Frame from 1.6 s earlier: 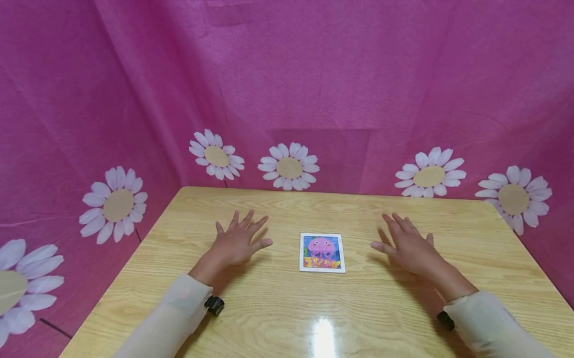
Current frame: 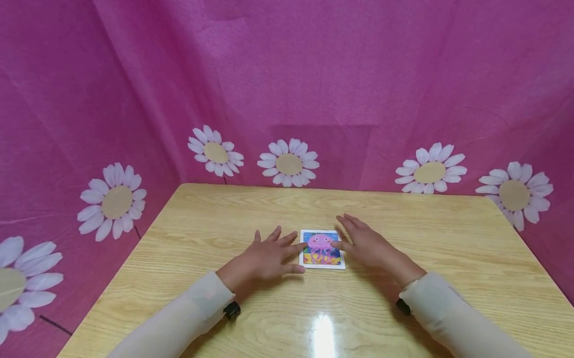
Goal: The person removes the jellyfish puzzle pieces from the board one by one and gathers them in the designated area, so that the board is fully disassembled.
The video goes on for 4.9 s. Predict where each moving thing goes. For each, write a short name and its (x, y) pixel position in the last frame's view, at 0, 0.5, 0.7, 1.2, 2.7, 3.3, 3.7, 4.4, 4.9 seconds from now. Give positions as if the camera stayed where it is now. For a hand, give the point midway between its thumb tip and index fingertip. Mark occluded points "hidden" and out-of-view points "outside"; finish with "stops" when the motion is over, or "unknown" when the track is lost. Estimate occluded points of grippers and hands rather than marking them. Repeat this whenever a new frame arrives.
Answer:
right hand: (336, 227) (326, 230) (322, 233) (314, 233) (315, 235) (316, 233) (315, 231) stops

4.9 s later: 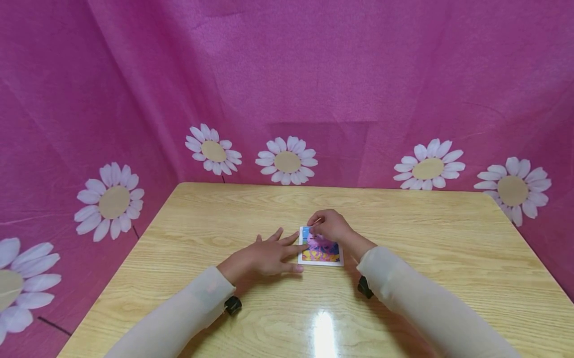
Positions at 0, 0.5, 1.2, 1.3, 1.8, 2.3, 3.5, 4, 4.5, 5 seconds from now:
blue and pink corner puzzle piece: (308, 233) (310, 231) (322, 230) (323, 230) (334, 229) (346, 230) (350, 233) (349, 234) (349, 235) hidden
right hand: (312, 226) (315, 224) (325, 223) (327, 222) (336, 223) (347, 224) (352, 228) (351, 227) (341, 225) (325, 228)

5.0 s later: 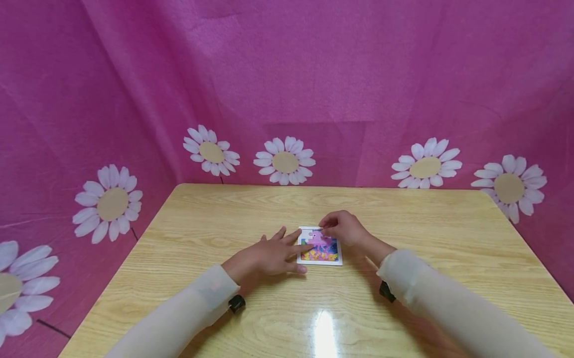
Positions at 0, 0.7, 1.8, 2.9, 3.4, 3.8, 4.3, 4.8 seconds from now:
pink puzzle piece with jellyfish eye: (318, 235) (318, 235) (318, 234) (317, 233) (317, 233) (319, 232) (330, 231) (345, 231)
right hand: (323, 227) (321, 232) (320, 234) (321, 229) (321, 227) (323, 226) (334, 223) (347, 223)

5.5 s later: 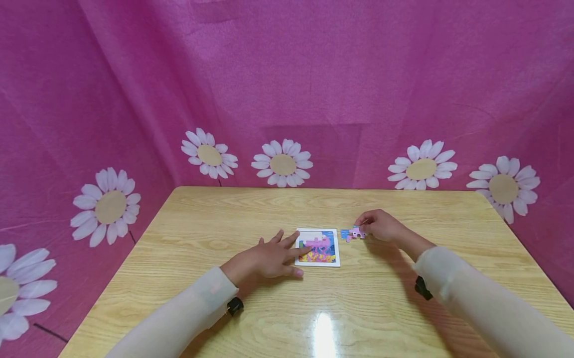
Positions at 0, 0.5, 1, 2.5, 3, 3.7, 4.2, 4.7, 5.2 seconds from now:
right hand: (359, 226) (364, 228) (365, 229) (358, 225) (346, 226) (327, 237) (327, 239) (327, 235) (326, 232)

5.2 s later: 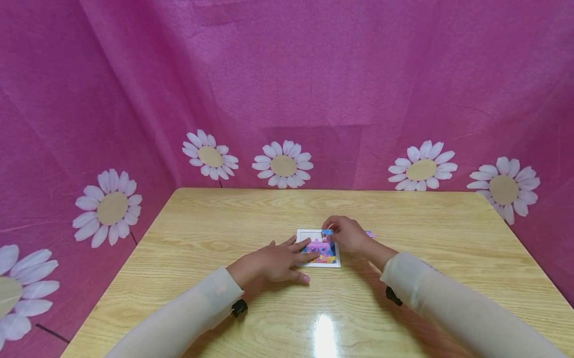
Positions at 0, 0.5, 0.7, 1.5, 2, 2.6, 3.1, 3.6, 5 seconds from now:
blue and pink corner puzzle piece: (328, 235) (327, 234) (327, 234) (346, 232) (360, 231) (376, 231) (382, 233) stops
right hand: (327, 232) (328, 231) (329, 230) (346, 227) (359, 226) (373, 227) (379, 229) stops

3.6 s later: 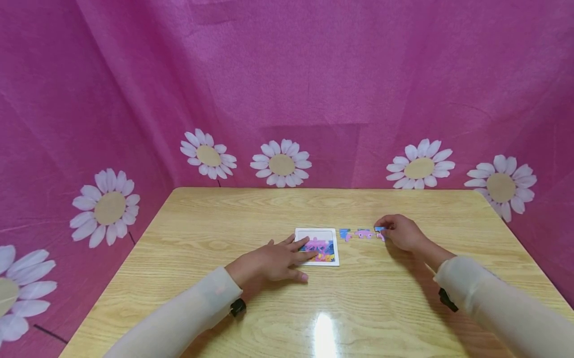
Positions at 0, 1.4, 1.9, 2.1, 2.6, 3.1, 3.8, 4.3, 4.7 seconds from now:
right hand: (377, 229) (378, 227) (375, 224) (372, 223) (359, 223) (344, 225) (320, 234) (312, 239) (311, 243)

